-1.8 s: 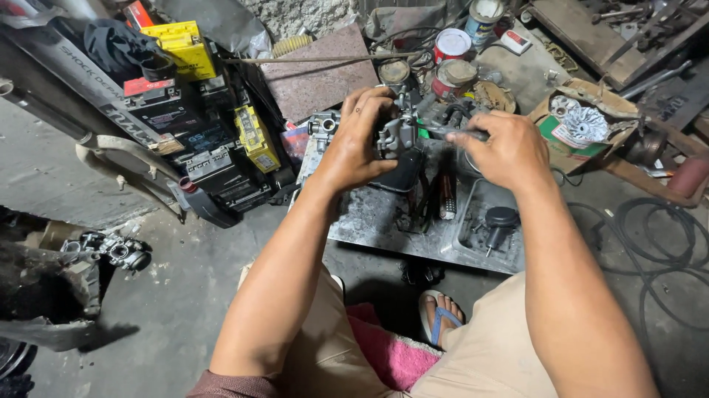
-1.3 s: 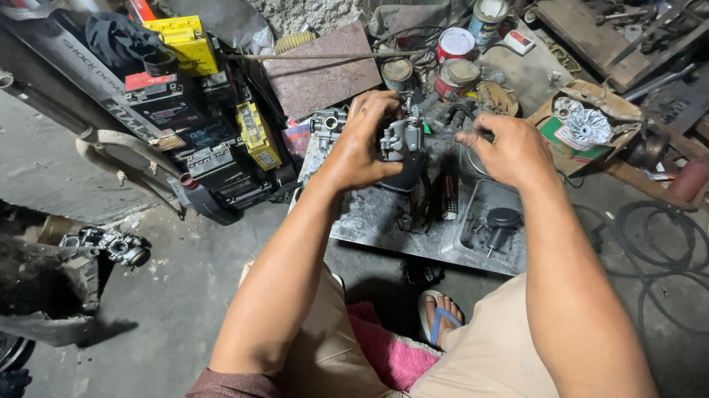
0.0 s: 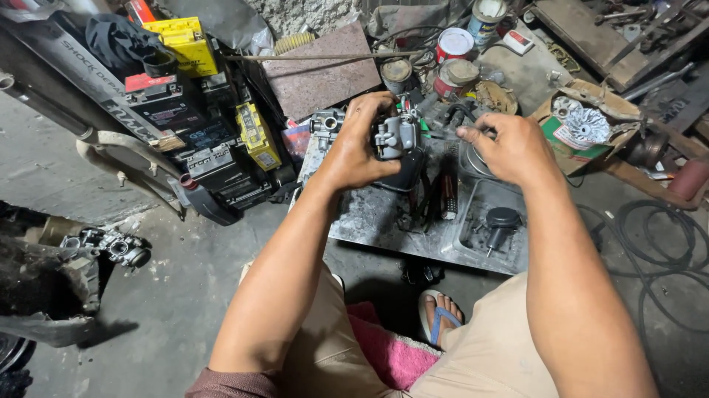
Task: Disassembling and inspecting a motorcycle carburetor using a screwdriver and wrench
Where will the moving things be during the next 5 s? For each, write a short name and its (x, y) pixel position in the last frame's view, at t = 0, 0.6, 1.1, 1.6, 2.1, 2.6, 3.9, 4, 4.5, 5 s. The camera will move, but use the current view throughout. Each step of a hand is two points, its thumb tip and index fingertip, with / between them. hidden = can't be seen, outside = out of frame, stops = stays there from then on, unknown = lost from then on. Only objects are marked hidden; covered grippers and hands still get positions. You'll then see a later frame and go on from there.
silver metal carburetor: (395, 129) (396, 129) (395, 129) (394, 128) (395, 129) (396, 132) (382, 111) (374, 104) (363, 100) (365, 102)
small dark-handled wire brush: (454, 128) (450, 137) (451, 140) (454, 133) (452, 143) (449, 143) (466, 121) (467, 115) (425, 176) (461, 109)
left hand: (394, 162)/(393, 109) (396, 162)/(393, 105) (396, 162)/(393, 107) (393, 159)/(390, 105) (394, 159)/(391, 107) (395, 162)/(394, 109) (384, 129)/(354, 91) (377, 118)/(343, 87) (352, 103)/(334, 92) (352, 99)/(332, 87)
right hand: (465, 131)/(474, 137) (450, 138)/(470, 158) (455, 142)/(471, 145) (458, 136)/(466, 156) (455, 155)/(468, 148) (454, 137)/(467, 149) (475, 133)/(480, 138) (477, 130)/(480, 133) (433, 180)/(442, 177) (470, 119)/(469, 118)

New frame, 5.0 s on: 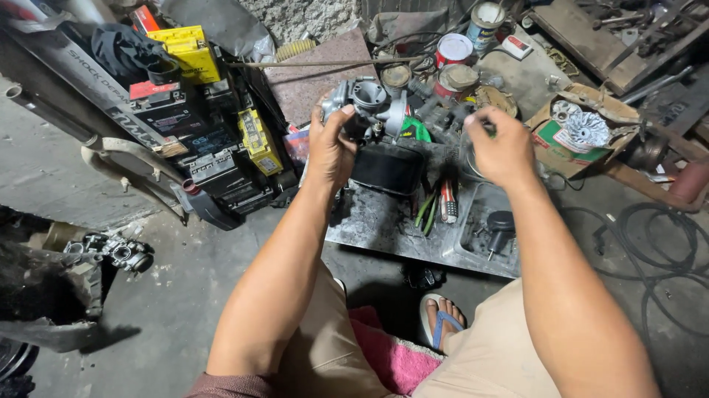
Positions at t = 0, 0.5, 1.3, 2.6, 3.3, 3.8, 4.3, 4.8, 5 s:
silver metal carburetor: (367, 107) (378, 120) (380, 119) (374, 119) (373, 114) (369, 112) (377, 119) stops
small dark-handled wire brush: (461, 113) (456, 109) (454, 114) (464, 104) (428, 178) (453, 129) (446, 127) (443, 127) (452, 113)
left hand: (353, 104)/(334, 93) (378, 114)/(352, 94) (381, 119)/(350, 95) (373, 121)/(344, 95) (376, 115)/(345, 96) (374, 115)/(343, 99) (387, 131)/(355, 100) (386, 130)/(354, 100) (381, 128)/(351, 100)
right hand: (470, 123)/(469, 122) (468, 113)/(476, 112) (466, 120)/(474, 125) (476, 114)/(488, 115) (436, 188)/(438, 183) (465, 133)/(473, 145) (453, 130)/(471, 126) (443, 130)/(470, 123) (461, 117)/(488, 119)

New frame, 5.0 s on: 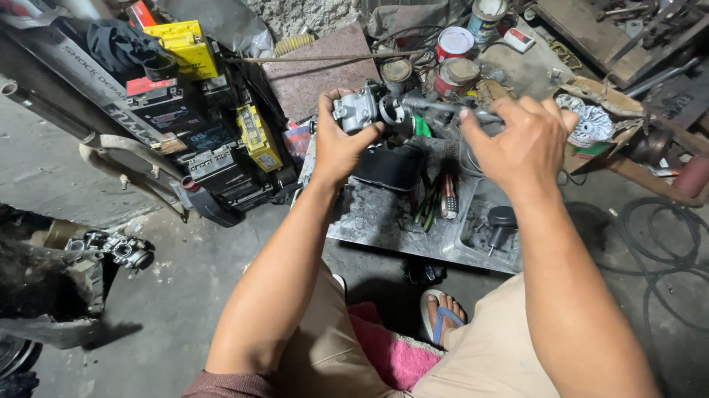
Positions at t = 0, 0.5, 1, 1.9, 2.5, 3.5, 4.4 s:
small dark-handled wire brush: (450, 108) (440, 116) (437, 126) (442, 120) (444, 112) (449, 102) (437, 106)
right hand: (459, 112)/(487, 114) (449, 117)/(475, 120) (443, 128)/(464, 126) (452, 118)/(470, 124) (457, 113)/(478, 119) (461, 111)/(483, 112) (452, 110)/(469, 116)

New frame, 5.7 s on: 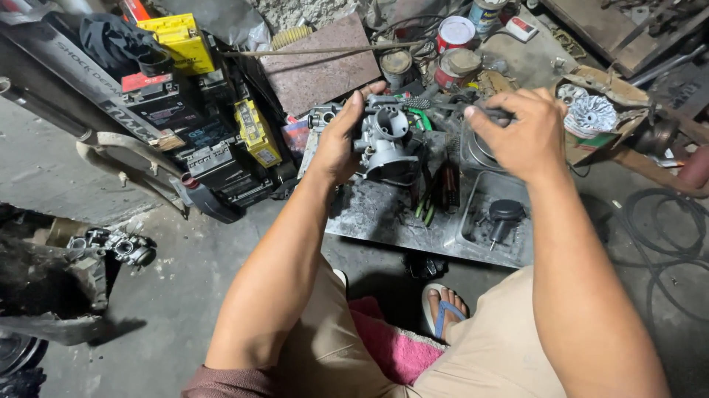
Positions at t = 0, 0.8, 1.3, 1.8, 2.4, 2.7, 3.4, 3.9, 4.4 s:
silver metal carburetor: (384, 137) (385, 116) (388, 117) (394, 122) stops
small dark-handled wire brush: (459, 109) (453, 114) (443, 117) (439, 109) (445, 113) (444, 110) (444, 112) (440, 112) (448, 102)
left hand: (359, 94)/(383, 83) (397, 126)/(371, 74) (407, 134)/(377, 74) (415, 143)/(382, 75) (416, 144)/(379, 72) (415, 145)/(378, 73) (412, 148)/(377, 73) stops
right hand: (468, 114)/(486, 109) (465, 116)/(475, 114) (455, 119)/(467, 115) (453, 115)/(469, 112) (455, 117)/(475, 110) (456, 115)/(477, 107) (455, 116)/(477, 106) (451, 117)/(472, 114) (459, 109)/(477, 107)

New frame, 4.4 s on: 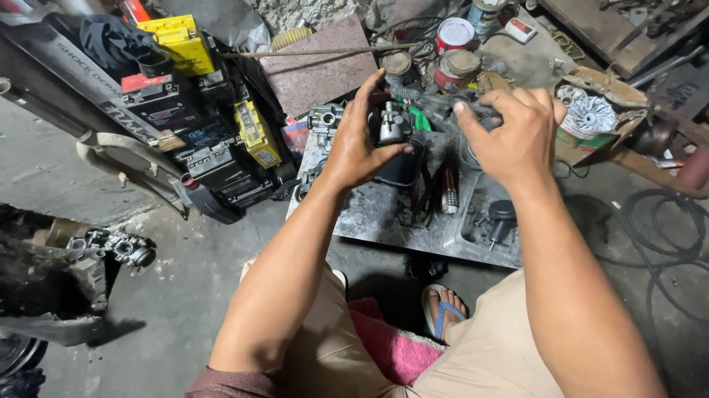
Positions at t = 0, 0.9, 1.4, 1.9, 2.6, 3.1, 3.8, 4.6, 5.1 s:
silver metal carburetor: (390, 123) (390, 120) (389, 120) (392, 120) (382, 113) (384, 114) (381, 108) (370, 117) (372, 103)
small dark-handled wire brush: (448, 102) (454, 108) (449, 105) (452, 100) (459, 103) (458, 101) (455, 129) (433, 158) (437, 137)
left hand: (415, 151)/(379, 73) (416, 145)/(375, 71) (414, 144)/(373, 71) (416, 148)/(375, 73) (409, 134)/(359, 67) (413, 136)/(365, 68) (407, 126)/(357, 68) (365, 98)/(345, 118) (341, 86)/(369, 102)
right hand: (459, 109)/(476, 107) (464, 113)/(484, 108) (459, 111)/(484, 105) (460, 106)/(490, 98) (465, 109)/(484, 108) (466, 109)/(485, 106) (465, 138)/(472, 138) (445, 170)/(445, 163) (450, 141)/(460, 148)

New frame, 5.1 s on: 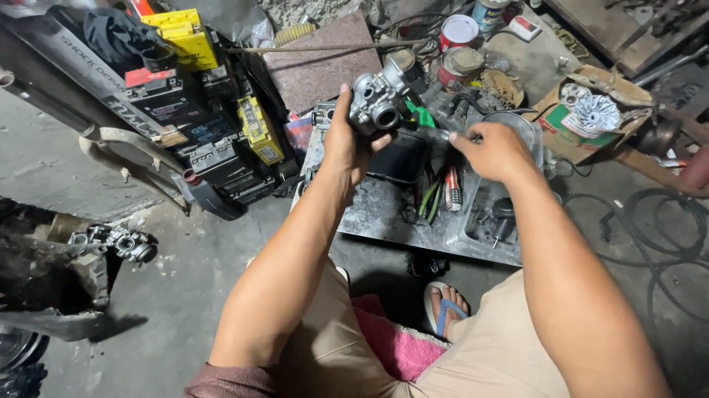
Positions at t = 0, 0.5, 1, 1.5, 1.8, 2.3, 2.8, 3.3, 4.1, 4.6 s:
silver metal carburetor: (378, 99) (375, 92) (377, 97) (383, 94) (383, 93) (384, 95) (387, 105) (397, 114) stops
small dark-handled wire brush: (442, 134) (455, 96) (451, 99) (439, 106) (438, 104) (440, 106) (452, 107) (467, 108) (461, 117) (462, 120)
left hand: (347, 82)/(374, 98) (356, 88)/(368, 102) (361, 93)/(368, 105) (370, 96)/(351, 104) (373, 96)/(350, 99) (384, 99)/(354, 91) (390, 102)/(353, 81) (399, 112)/(372, 92) (401, 115)/(374, 87) (407, 122)/(380, 86)
right hand: (456, 138)/(465, 145) (469, 102)/(480, 119) (463, 104)/(483, 111) (456, 116)/(467, 126) (452, 115)/(462, 130) (455, 112)/(464, 128) (470, 108)/(483, 119) (482, 108)/(498, 111) (472, 118)/(500, 108) (470, 122)/(494, 115)

